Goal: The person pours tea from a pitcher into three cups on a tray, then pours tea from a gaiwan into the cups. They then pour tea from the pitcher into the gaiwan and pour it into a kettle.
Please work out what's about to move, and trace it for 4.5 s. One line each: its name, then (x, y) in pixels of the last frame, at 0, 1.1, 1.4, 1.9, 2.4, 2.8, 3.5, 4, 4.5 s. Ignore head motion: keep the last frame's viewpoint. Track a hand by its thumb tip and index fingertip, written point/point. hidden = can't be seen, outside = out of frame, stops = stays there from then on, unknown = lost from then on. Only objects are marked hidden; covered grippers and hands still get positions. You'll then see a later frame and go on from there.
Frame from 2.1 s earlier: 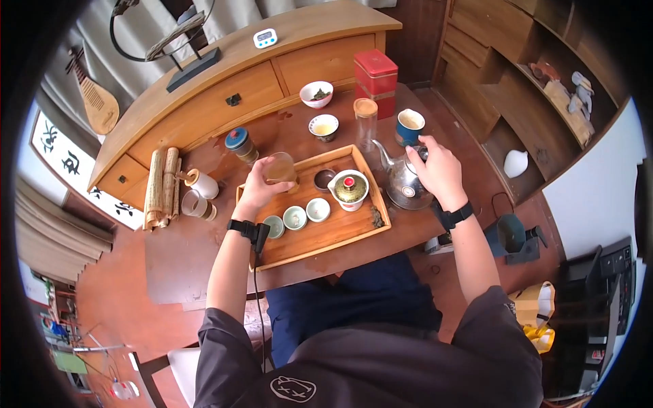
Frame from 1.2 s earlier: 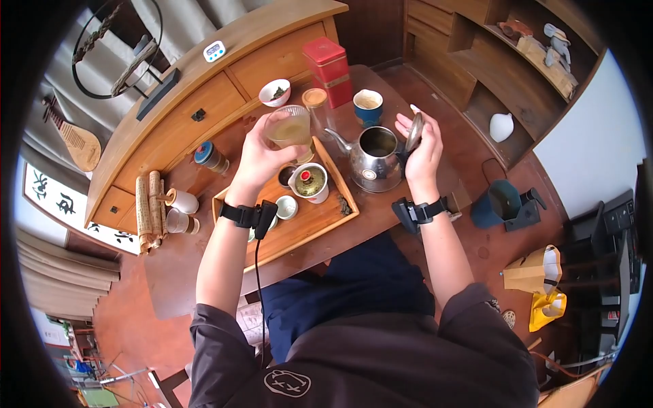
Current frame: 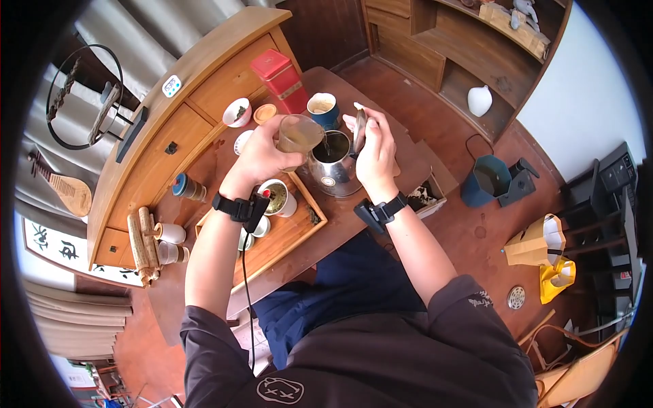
ribbed glass pitcher: (300, 137) (301, 137) (302, 137) (303, 134) (307, 131) (322, 129) (209, 155) (215, 204) (220, 202)
steel kettle lid: (359, 132) (360, 132) (360, 132) (359, 131) (359, 131) (359, 132) (362, 131) (367, 129) (341, 134)
left hand: (302, 157)/(300, 123) (299, 159)/(301, 121) (299, 159)/(302, 122) (299, 157)/(302, 119) (295, 154)/(304, 115) (309, 130)/(329, 114) (223, 164)/(202, 142) (226, 215)/(203, 200) (233, 212)/(208, 195)
right hand: (373, 119)/(359, 111) (374, 118)/(360, 111) (374, 118)/(359, 111) (374, 119)/(360, 111) (374, 119)/(361, 111) (373, 119)/(360, 112) (378, 117)/(362, 108) (381, 115)/(362, 103) (346, 118)/(341, 111)

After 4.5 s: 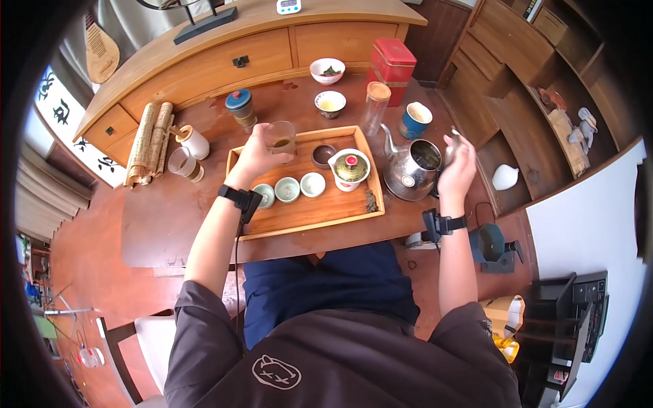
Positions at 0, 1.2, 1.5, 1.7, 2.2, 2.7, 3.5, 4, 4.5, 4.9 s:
steel kettle lid: (451, 153) (422, 151) (422, 150) (423, 150) (424, 150) stops
white spouted gaiwan: (350, 171) (350, 171) (350, 171) (350, 171) (350, 171) (350, 171) (349, 169) (347, 172) (346, 172) (323, 170)
glass gaiwan lid with red knob: (351, 165) (351, 165) (351, 165) (351, 165) (351, 165) (351, 165) (350, 164) (348, 166) (348, 169) (321, 167)
left hand: (291, 158)/(270, 127) (249, 184)/(241, 167) (249, 185)/(241, 169) (249, 185)/(241, 169) (246, 184)/(241, 174) stops
right hand: (462, 144)/(453, 135) (421, 142)/(430, 140) (416, 144)/(430, 139) (415, 143)/(429, 137) (414, 142)/(432, 134) (418, 138)/(436, 127) (336, 180)/(349, 149) (333, 182)/(347, 158) (333, 184)/(349, 158) (310, 186)/(317, 157)

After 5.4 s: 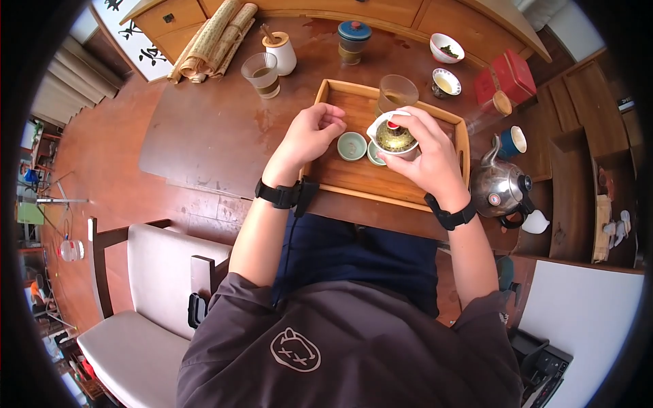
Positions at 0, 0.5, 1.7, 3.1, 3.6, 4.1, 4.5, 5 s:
white spouted gaiwan: (394, 138) (384, 137) (402, 140) (411, 143) (435, 146) (434, 152) (448, 153) (453, 164)
glass gaiwan lid with red knob: (395, 133) (382, 134) (400, 136) (408, 139) (433, 143) (432, 149) (448, 149) (456, 160)
left hand: (342, 125)/(342, 118) (338, 125)/(342, 119) (350, 165)/(352, 136) stops
right hand: (385, 154)/(394, 121) (379, 153)/(377, 123) (394, 156)/(396, 125) (408, 160)/(405, 129) (433, 163)/(428, 136) (435, 168)/(428, 140) (441, 166)/(450, 137) (440, 171)/(464, 150)

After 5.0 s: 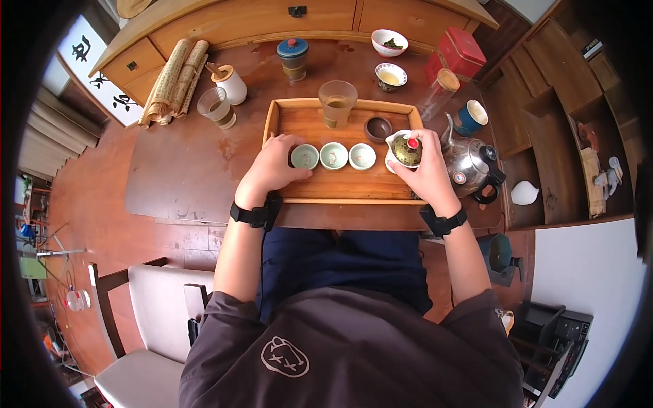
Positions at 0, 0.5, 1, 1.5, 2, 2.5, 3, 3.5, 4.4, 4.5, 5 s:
white spouted gaiwan: (404, 152) (403, 156) (403, 156) (407, 152) (367, 142) (332, 141) (326, 145) (326, 147) (345, 144) (349, 144) (358, 142)
glass gaiwan lid with red knob: (408, 148) (415, 146) (411, 148) (410, 148) (370, 138) (334, 139) (328, 143) (326, 145) (344, 141) (346, 143) (357, 139)
right hand: (393, 162)/(412, 136) (416, 145)/(425, 129) (412, 149)/(418, 137) (393, 165)/(412, 130) (361, 160)/(367, 128) (332, 159)/(329, 130) (328, 163)/(318, 136) (331, 162)/(317, 136) (346, 160)/(336, 133) (350, 161)/(337, 135) (355, 159)/(350, 130)

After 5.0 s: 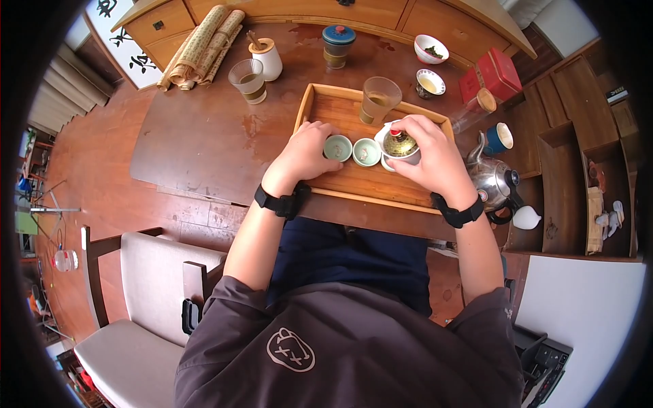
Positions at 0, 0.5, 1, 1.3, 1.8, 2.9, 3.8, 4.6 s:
white spouted gaiwan: (399, 144) (415, 152) (433, 152) (441, 162) stops
glass gaiwan lid with red knob: (399, 141) (414, 150) (436, 148) (446, 159) stops
small celadon teacup: (337, 149) (338, 149) (339, 148) (340, 149) (340, 150) (270, 132) (269, 138) (272, 144)
small celadon teacup: (366, 152) (366, 152) (366, 152) (366, 152) (366, 153) (413, 89) (394, 84) (394, 84)
left hand: (337, 165)/(337, 138) (336, 166)/(337, 137) (336, 165)/(337, 137) (337, 166)/(337, 137) (339, 170)/(339, 138) (277, 150)/(270, 127) (276, 150)/(265, 121) (392, 178)/(394, 145)
right hand: (395, 161)/(396, 131) (415, 167)/(411, 140) (426, 163)/(440, 130) (432, 169)/(453, 137) (379, 171)/(384, 139) (417, 97)/(414, 82) (407, 78)/(401, 66) (425, 164)/(445, 138)

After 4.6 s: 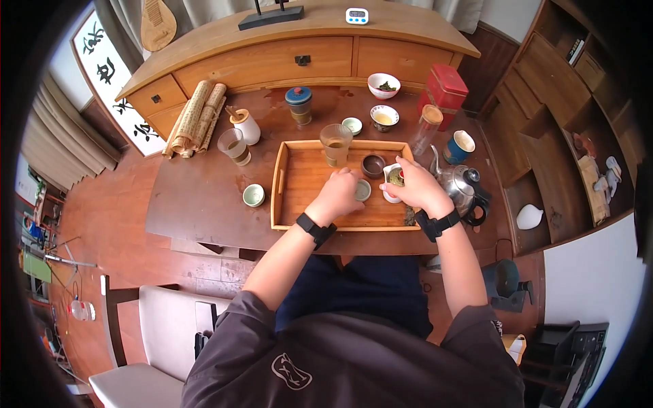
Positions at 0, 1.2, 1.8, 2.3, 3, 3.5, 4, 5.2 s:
small celadon teacup: (254, 195) (254, 195) (254, 195) (253, 195) (253, 195) (265, 149) (325, 123) (313, 191)
small celadon teacup: (351, 126) (351, 126) (351, 126) (351, 126) (349, 126) (356, 112) (347, 124) (355, 192)
small celadon teacup: (361, 190) (338, 137) (335, 196) stops
left hand: (361, 207)/(358, 179) (337, 155)/(336, 127) (333, 211)/(338, 184) (288, 191)/(282, 162) (259, 207)/(252, 183) (274, 162)/(264, 142) (324, 137)/(330, 111) (315, 208)/(313, 182)
right hand: (383, 187)/(400, 161) (384, 188)/(399, 167) (383, 188)/(398, 166) (384, 188)/(400, 168) (353, 130)/(347, 122) (355, 123)/(354, 107) (349, 136)/(335, 105) (357, 203)/(354, 182)

